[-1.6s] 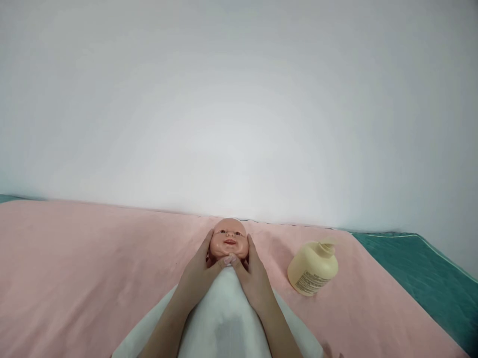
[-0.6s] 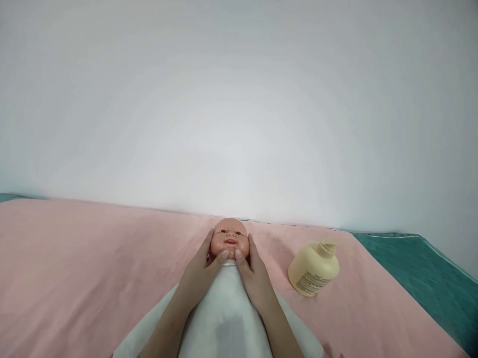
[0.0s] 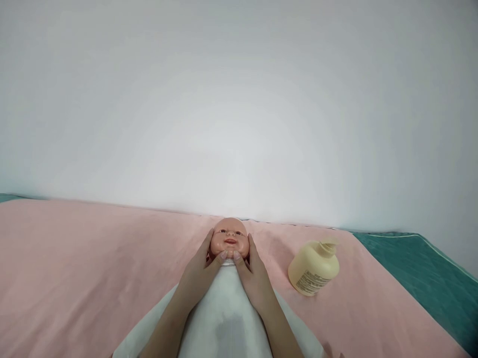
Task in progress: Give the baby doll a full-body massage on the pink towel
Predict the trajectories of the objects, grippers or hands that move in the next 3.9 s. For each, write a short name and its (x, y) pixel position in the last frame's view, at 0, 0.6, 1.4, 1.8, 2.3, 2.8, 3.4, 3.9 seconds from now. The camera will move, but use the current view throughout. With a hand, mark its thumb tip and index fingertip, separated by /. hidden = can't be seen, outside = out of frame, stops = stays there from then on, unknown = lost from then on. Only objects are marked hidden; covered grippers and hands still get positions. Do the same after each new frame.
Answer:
left hand: (224, 248)/(211, 229) (214, 240)/(212, 229) (221, 246)/(211, 229) (214, 240)/(211, 228) (214, 240)/(211, 229) (213, 241)/(200, 226) (295, 258)/(287, 279) (332, 226)/(332, 250)
right hand: (237, 247)/(250, 233) (246, 242)/(249, 233) (239, 245)/(250, 233) (247, 243)/(249, 233) (247, 242)/(250, 232) (267, 245)/(258, 233) (364, 257)/(337, 235) (378, 272)/(350, 243)

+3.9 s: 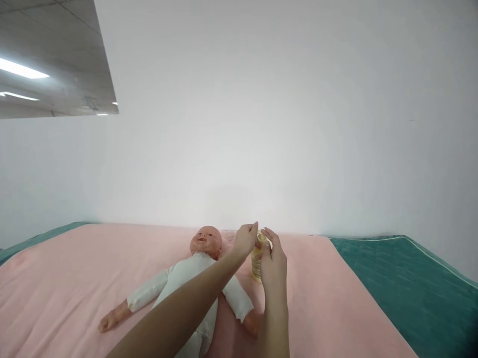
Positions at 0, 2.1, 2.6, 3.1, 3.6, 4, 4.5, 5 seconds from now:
baby doll in white clothes: (188, 301) (191, 292) (186, 304) (191, 311) (186, 304) stops
right hand: (268, 242)/(263, 228) (200, 274)/(205, 258) (209, 254)/(213, 244) unknown

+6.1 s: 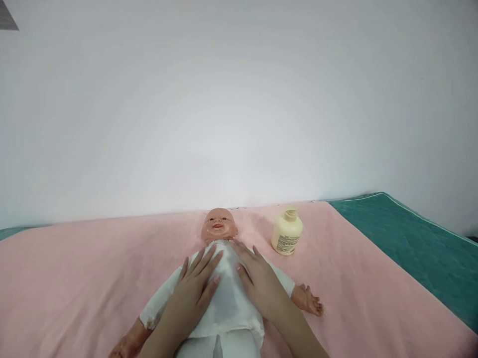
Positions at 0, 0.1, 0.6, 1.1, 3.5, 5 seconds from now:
baby doll in white clothes: (220, 299) (219, 299) (219, 300) (218, 300) (222, 296) (216, 314)
left hand: (216, 275)/(222, 252) (209, 271)/(215, 249) (184, 275)/(191, 261) (190, 265)/(192, 258) unknown
right hand: (239, 263)/(229, 239) (230, 277)/(221, 246) (196, 318)/(191, 280) (214, 280)/(232, 248) (307, 265)/(302, 256) (268, 290)/(270, 265)

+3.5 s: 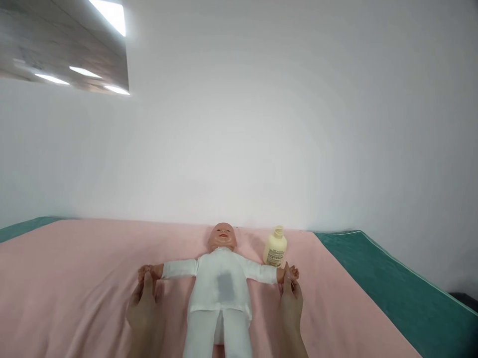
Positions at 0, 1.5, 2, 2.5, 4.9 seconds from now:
right hand: (286, 270)/(285, 268) (257, 279)/(260, 265) (276, 268)/(276, 261) (281, 272)/(283, 268) unknown

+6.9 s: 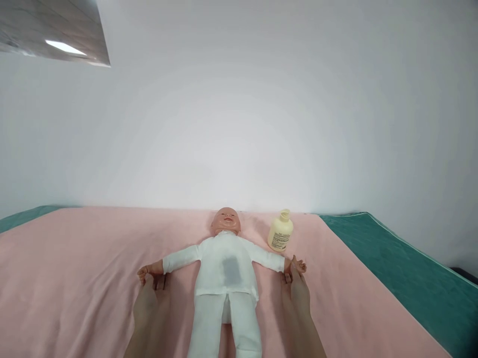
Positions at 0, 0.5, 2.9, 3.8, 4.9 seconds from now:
right hand: (293, 258)/(292, 256) (289, 258)/(291, 250) (287, 257)/(291, 252) (243, 279)/(232, 267) (290, 253)/(290, 248)

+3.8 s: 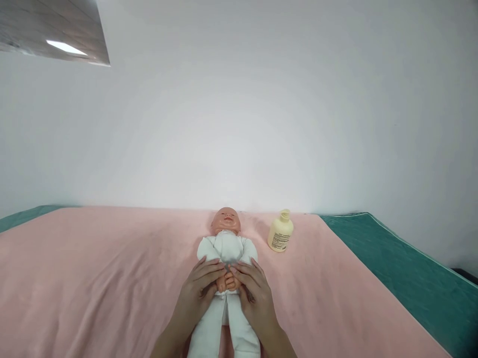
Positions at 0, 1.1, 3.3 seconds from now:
left hand: (215, 279)/(226, 271) (157, 262)/(160, 257) (169, 258)/(170, 251)
right hand: (242, 280)/(231, 268) (290, 253)/(290, 248) (286, 256)/(291, 250)

